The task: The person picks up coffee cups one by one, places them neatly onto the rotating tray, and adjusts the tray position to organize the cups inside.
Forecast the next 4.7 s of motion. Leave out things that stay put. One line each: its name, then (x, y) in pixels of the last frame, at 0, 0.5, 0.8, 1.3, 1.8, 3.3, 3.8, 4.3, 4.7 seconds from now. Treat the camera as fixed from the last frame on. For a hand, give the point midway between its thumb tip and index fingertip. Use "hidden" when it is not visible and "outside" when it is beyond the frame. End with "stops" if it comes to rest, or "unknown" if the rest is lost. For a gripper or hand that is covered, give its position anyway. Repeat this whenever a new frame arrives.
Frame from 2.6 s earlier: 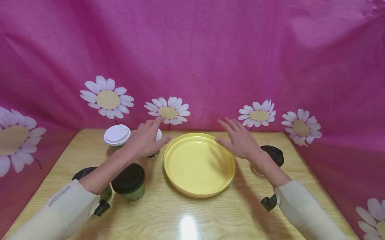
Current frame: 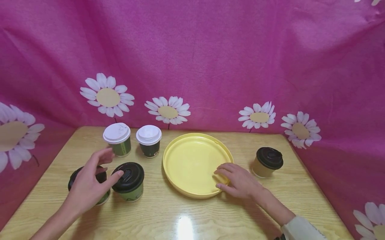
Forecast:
small green coffee cup with black lid: (129, 181) (129, 181) (129, 181) (129, 181) (129, 181) (129, 181) (129, 179) (132, 173) (147, 159)
left hand: (123, 158) (119, 168) (117, 174) (119, 187) (121, 193) (127, 189) (132, 181) (136, 173) (150, 160)
right hand: (217, 176) (216, 184) stops

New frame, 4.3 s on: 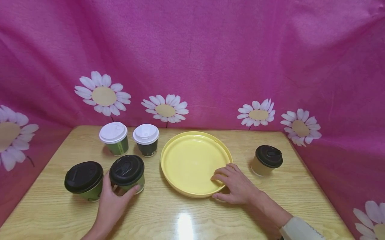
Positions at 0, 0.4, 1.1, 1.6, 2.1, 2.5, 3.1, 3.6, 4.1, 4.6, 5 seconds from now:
small green coffee cup with black lid: (128, 174) (143, 160) (171, 157) (179, 161) (179, 163) (179, 163) (180, 163) (180, 163) (179, 161) (178, 159) (177, 157)
left hand: (134, 173) (147, 159) (174, 157) (181, 161) (181, 163) (181, 162) (180, 160) (191, 162) (189, 161) (187, 158) (186, 155)
right hand: (214, 185) (214, 185) (213, 185) (213, 185) (213, 186) (212, 186) (212, 186) (211, 187) (209, 188) (205, 188) (203, 189)

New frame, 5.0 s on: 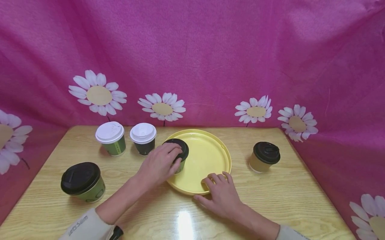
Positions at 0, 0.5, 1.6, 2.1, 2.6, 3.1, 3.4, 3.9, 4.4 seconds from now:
right hand: (201, 187) (199, 188) (198, 187) (212, 180) (214, 183) (213, 182) (212, 183) stops

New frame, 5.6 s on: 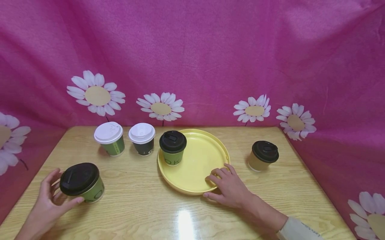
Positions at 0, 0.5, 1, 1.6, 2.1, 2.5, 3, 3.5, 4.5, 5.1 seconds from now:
large green coffee cup with black lid: (82, 183) (82, 182) (82, 182) (88, 179) (116, 173) (132, 170) (148, 167) (166, 163) (184, 166) (186, 168)
left hand: (78, 179) (87, 179) (93, 180) (97, 177) (122, 171) (138, 168) (154, 165) (169, 162) (186, 164) (188, 166)

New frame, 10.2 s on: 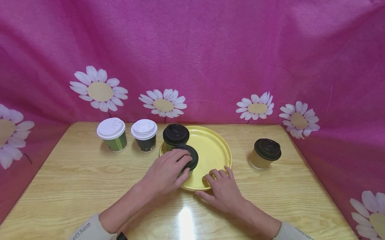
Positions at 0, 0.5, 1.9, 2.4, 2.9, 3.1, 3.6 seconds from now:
left hand: (192, 161) (191, 160) (189, 158) stops
right hand: (203, 184) (201, 185) (203, 178) (213, 167) (216, 167) stops

